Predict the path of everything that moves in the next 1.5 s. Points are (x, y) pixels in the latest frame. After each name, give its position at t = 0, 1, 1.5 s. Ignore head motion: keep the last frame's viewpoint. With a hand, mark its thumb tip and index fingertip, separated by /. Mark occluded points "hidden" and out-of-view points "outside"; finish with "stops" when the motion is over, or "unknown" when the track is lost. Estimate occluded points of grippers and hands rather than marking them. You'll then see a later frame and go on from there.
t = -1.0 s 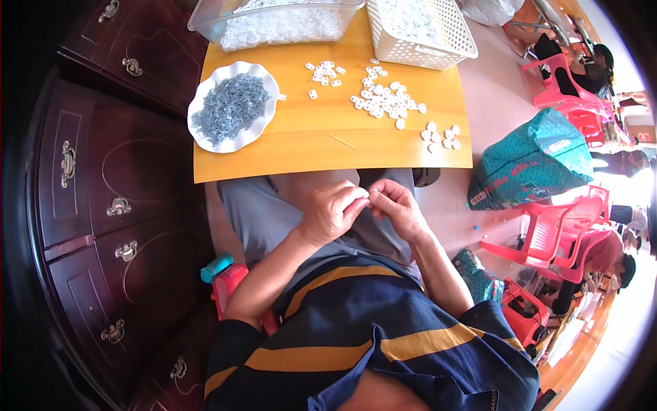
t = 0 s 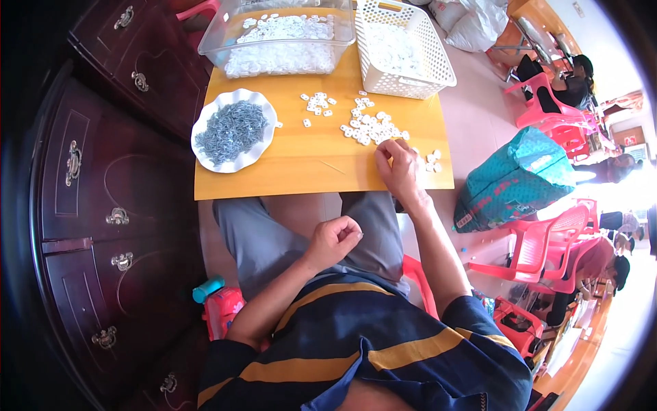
right hand: (380, 153)/(383, 153) (360, 121)/(363, 121) (395, 128)/(396, 126)

